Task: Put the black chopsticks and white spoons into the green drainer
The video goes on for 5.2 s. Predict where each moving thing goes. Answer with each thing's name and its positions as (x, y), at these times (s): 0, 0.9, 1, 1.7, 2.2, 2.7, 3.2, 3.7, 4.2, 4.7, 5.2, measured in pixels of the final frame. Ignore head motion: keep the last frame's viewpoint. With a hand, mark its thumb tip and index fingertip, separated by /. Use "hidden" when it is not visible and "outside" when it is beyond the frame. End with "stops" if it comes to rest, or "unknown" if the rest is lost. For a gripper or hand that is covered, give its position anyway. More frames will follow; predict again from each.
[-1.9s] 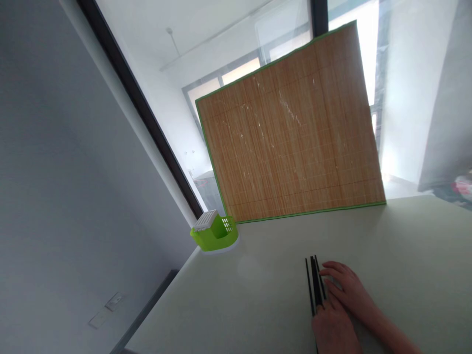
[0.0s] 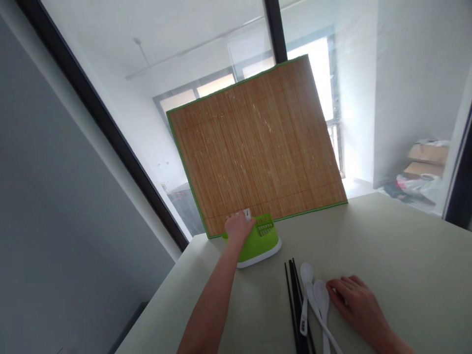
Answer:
green drainer: (257, 242) (295, 237) stops
pair of black chopsticks: (291, 305) (291, 305) (291, 305) (291, 305) (285, 292) (287, 293) (276, 273) (276, 278) (278, 280) (254, 206) (275, 218)
left hand: (253, 218)/(242, 217) (302, 224)/(288, 215) (303, 225)/(288, 212) (297, 320)/(288, 315) (283, 315)/(286, 308) (282, 309)/(285, 310) (278, 281)/(282, 284) (279, 286)/(282, 282) (282, 289)/(284, 287) (258, 211)/(256, 211) (273, 227)/(274, 228)
right hand: (329, 289)/(329, 292) (330, 287)/(330, 293) (330, 288)/(331, 294) (326, 294)/(327, 299) (326, 297)/(327, 301) (323, 299)/(323, 303) (279, 276)/(277, 265) (273, 274)/(279, 283) (276, 284)/(278, 290) (302, 280)/(295, 279) (299, 283)/(294, 284)

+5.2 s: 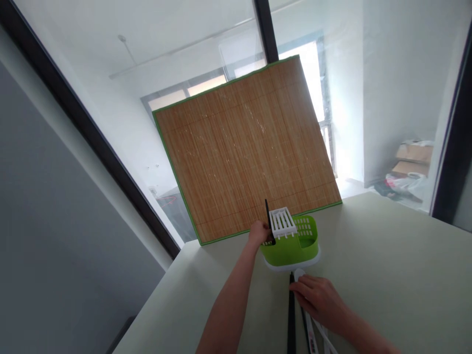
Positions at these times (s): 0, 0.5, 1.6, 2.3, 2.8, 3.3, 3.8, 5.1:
pair of black chopsticks: (291, 315) (291, 315) (295, 312) (274, 306) (276, 301) (273, 281) (282, 287) (252, 221)
left hand: (269, 232)/(270, 232) (268, 230)/(266, 231) (300, 330)/(291, 319) (271, 302)/(276, 301) (271, 306)/(278, 306) (276, 283)/(277, 280) (285, 290)/(287, 285) (253, 209)/(251, 207)
right hand: (297, 293)/(291, 293) (298, 294)/(292, 294) (300, 289)/(294, 289) (301, 289)/(294, 288) (301, 288)/(295, 288) (289, 311)/(283, 294) (290, 306)/(291, 309) (297, 298)/(286, 286)

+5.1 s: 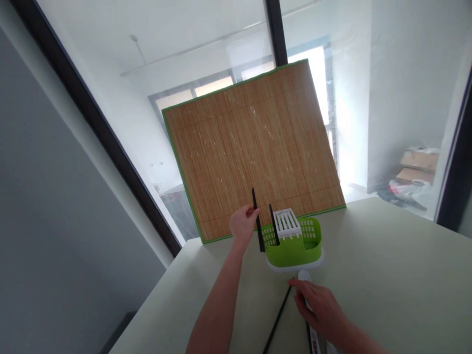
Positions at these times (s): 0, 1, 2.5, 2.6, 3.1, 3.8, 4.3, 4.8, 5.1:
pair of black chopsticks: (258, 220) (269, 224) (272, 226) stops
pair of black chopsticks: hidden hidden (291, 314) (281, 313) (267, 309) (295, 288) (291, 292) (296, 300) (296, 302)
left hand: (258, 209)/(255, 207) (269, 216)/(266, 220) (287, 342)/(284, 324) (270, 332)/(275, 324) (256, 327)/(258, 326) (299, 303)/(300, 302) (283, 298)/(280, 295) (289, 295)/(291, 285) (301, 305)/(299, 290)
right hand: (300, 299)/(289, 286) (298, 301)/(290, 300) (308, 281)/(301, 278) (308, 283)/(300, 280) (302, 291)/(297, 291) (296, 300)/(289, 293) (294, 305)/(296, 311) (293, 313)/(289, 315) (294, 317)/(289, 317)

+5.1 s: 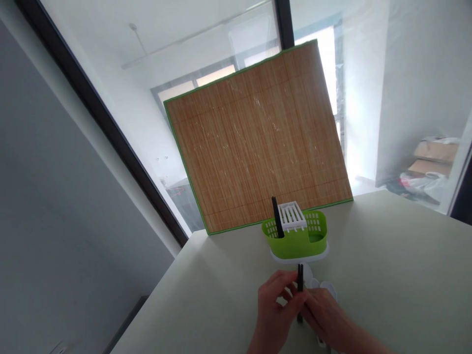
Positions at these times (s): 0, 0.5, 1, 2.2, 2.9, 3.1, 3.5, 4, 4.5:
pair of black chopsticks: (300, 292) (297, 292) (249, 204) (274, 218) stops
white spoon: (318, 314) (318, 314) (318, 314) (318, 314) (318, 314) (313, 305) (301, 277) (297, 272) (264, 213)
left hand: (305, 294)/(304, 280) (297, 283)/(300, 279) (240, 195)/(236, 192) unknown
right hand: (298, 305)/(293, 305) (295, 303)/(294, 304) (303, 286)/(296, 281) (309, 274)/(304, 273) (307, 269)/(311, 273) (310, 268)/(310, 272) (312, 256)/(308, 252) (307, 272)/(302, 261) (313, 263)/(309, 261)

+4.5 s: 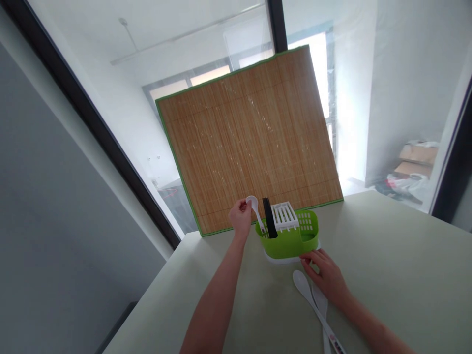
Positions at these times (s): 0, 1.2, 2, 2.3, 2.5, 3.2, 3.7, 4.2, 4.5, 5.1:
white spoon: (257, 213) (264, 226) stops
white spoon: (316, 310) (316, 310) (312, 289) (308, 293) (282, 261) (259, 217) (263, 225) stops
white spoon: (324, 312) (324, 312) (324, 312) (324, 312) (324, 312) (324, 312) (324, 312) (307, 307) (301, 309) (293, 289)
left hand: (249, 201)/(249, 201) (267, 258)/(267, 252) (299, 283)/(292, 268) (297, 278)/(301, 272) (272, 249)/(275, 241) (248, 206)/(249, 202) (259, 218)/(258, 213) (267, 256)/(265, 247) (284, 267)/(286, 261) (296, 274)/(292, 268)
right hand: (305, 262)/(302, 261) (301, 277)/(303, 281) (309, 273)/(305, 266) (307, 278)/(301, 272) (312, 262)/(306, 261) (307, 269)/(308, 272) (306, 272)/(309, 276) (312, 280)/(315, 281) (313, 279)/(311, 282) (303, 264)/(301, 264)

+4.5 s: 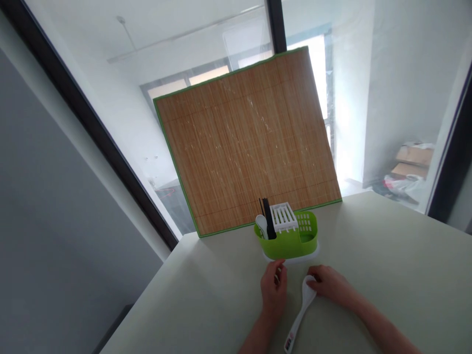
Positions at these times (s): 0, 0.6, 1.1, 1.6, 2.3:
white spoon: (302, 312) (294, 292) (279, 267) (261, 220) (263, 224)
left hand: (283, 268)/(285, 262) (295, 275)/(292, 269) (270, 252)/(269, 254) (251, 213)/(249, 216) (257, 224)/(255, 217)
right hand: (312, 280)/(311, 283) (302, 266)/(300, 265) (302, 270)/(298, 266) (302, 271)/(296, 270) (299, 277)/(293, 278)

